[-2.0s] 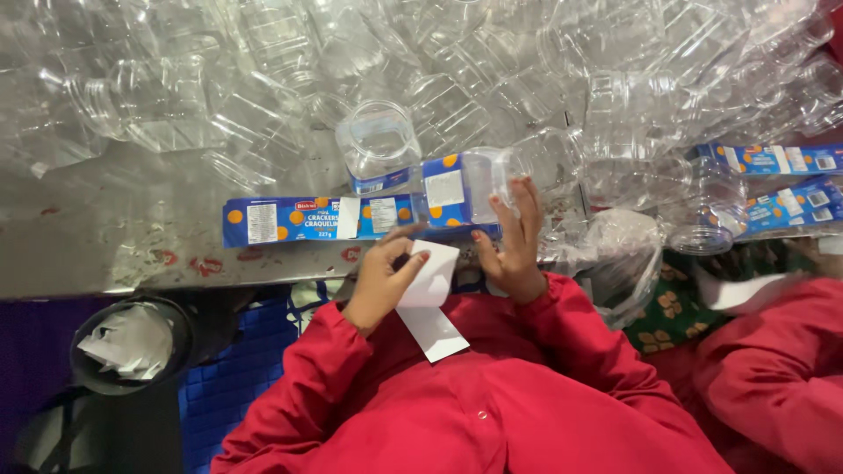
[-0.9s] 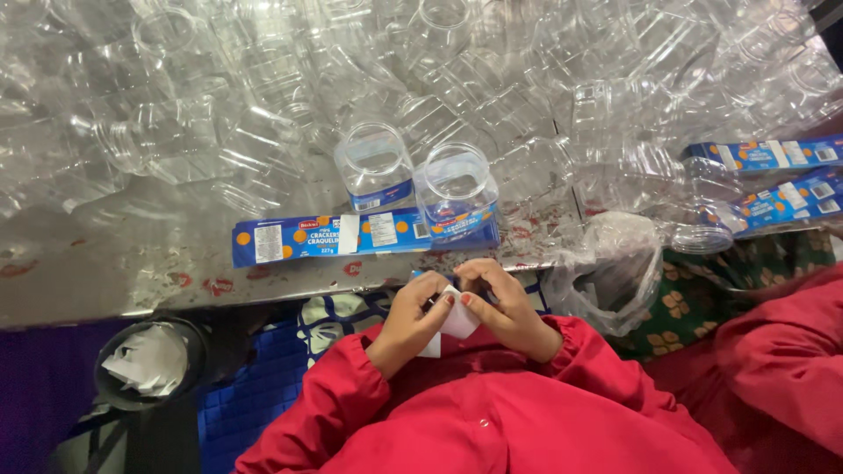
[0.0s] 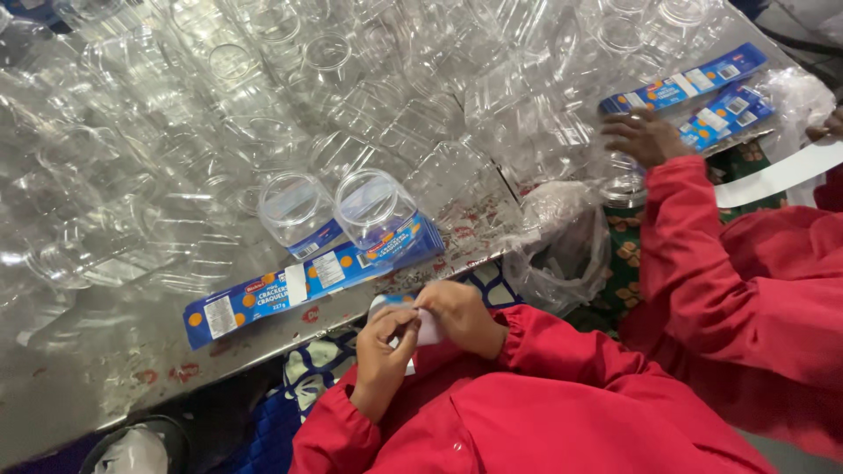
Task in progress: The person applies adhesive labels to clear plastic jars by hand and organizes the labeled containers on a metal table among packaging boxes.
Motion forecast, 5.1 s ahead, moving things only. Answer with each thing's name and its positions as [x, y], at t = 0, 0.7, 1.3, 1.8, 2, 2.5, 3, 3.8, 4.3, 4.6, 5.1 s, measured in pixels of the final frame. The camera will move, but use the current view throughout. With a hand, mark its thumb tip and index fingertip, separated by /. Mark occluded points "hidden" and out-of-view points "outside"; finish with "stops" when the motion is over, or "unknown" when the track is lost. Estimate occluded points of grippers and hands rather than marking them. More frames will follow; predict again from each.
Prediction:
clear plastic jar: [187, 250] [187, 250] [187, 250] [187, 250] [187, 250] [187, 250] [187, 250] [187, 250] [187, 250] [187, 250] [336, 368]
blue cracker label with white back: [411, 323] [401, 320] [408, 308] [337, 328] [403, 316] [397, 314] [417, 303] [423, 325] [476, 322] [473, 322] [499, 320]
small white backing strip: hidden hidden hidden hidden hidden hidden [439, 332] [524, 262] [546, 282] stops
left hand: [413, 326]/[414, 317] [419, 337]/[419, 325] [386, 335]/[401, 317] [281, 328]/[271, 305] [407, 344]/[407, 323] [408, 326]/[405, 323] [423, 342]/[422, 332] [425, 348]/[424, 333] [314, 316]/[266, 306] [193, 301]/[183, 285] [304, 365]/[275, 316]
right hand: [428, 301]/[423, 302] [438, 311]/[436, 312] [454, 334]/[416, 322] [447, 307]/[450, 314] [442, 330]/[447, 335] [437, 334]/[424, 322] [447, 313]/[448, 313] [508, 258]/[503, 251] [485, 295]/[477, 294] [489, 293]/[483, 296] [509, 294]/[502, 292]

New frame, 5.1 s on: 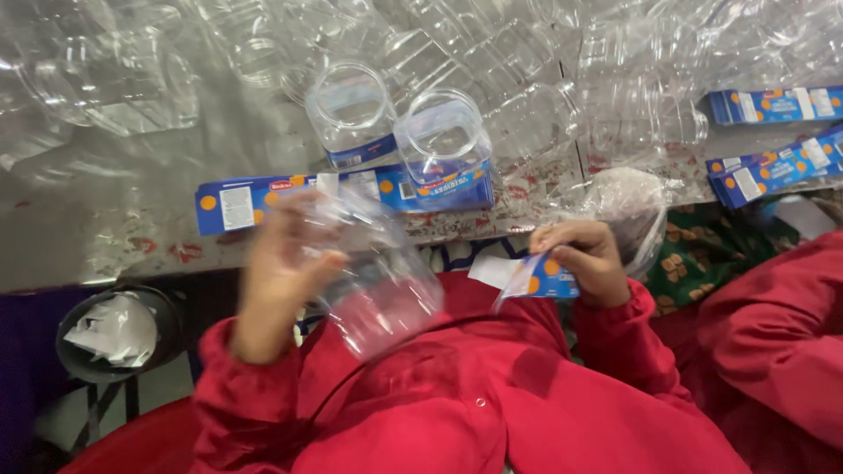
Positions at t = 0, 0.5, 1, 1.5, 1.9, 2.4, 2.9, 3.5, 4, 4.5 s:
clear plastic jar with blue label: [353, 115] [353, 115] [353, 115] [353, 115] [353, 115] [353, 115] [353, 115] [353, 115] [343, 115] [282, 219]
clear plastic jar with blue label: [443, 142] [443, 142] [443, 142] [443, 142] [443, 142] [443, 142] [443, 142] [443, 142] [441, 156] [358, 228]
clear plastic jar: [369, 274] [451, 309] [453, 310] [457, 312] [480, 230] [484, 249] [453, 265] [364, 199] [375, 201] [294, 315]
blue cracker label with white back: [533, 276] [466, 312] [462, 314] [461, 312] [471, 224] [496, 247] [482, 270] [384, 207] [393, 201] [315, 328]
left hand: [336, 262]/[313, 204] [406, 249]/[435, 225] [446, 315]/[444, 243] [412, 312]/[420, 273] [419, 251]/[424, 250] [455, 275]/[449, 267] [458, 305]/[438, 286] [358, 176]/[378, 125] [373, 172]/[406, 153] [243, 306]/[255, 266]
right hand: [554, 254]/[546, 250] [473, 306]/[494, 284] [481, 305]/[512, 288] [501, 293]/[495, 258] [492, 267]/[510, 219] [502, 271]/[502, 252] [495, 247]/[499, 203] [503, 225]/[504, 204] [492, 228]/[492, 219] [489, 232]/[485, 222]

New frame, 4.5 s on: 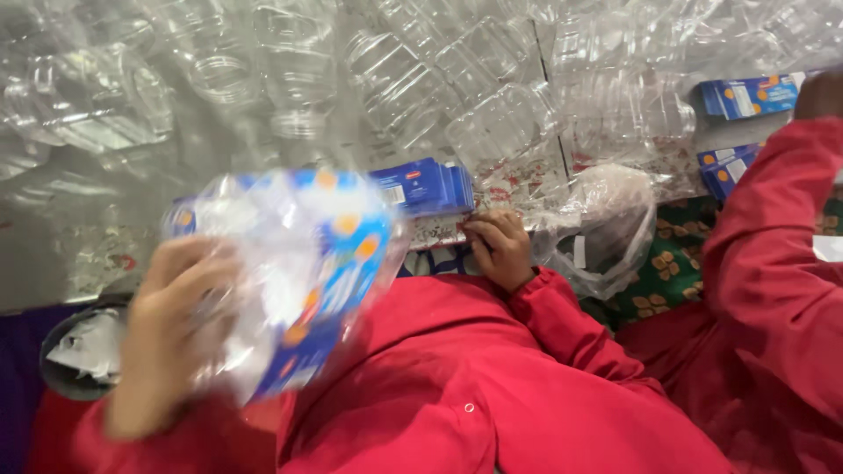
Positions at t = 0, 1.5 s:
left hand: [229, 317]/[238, 277] [406, 215]/[413, 177]

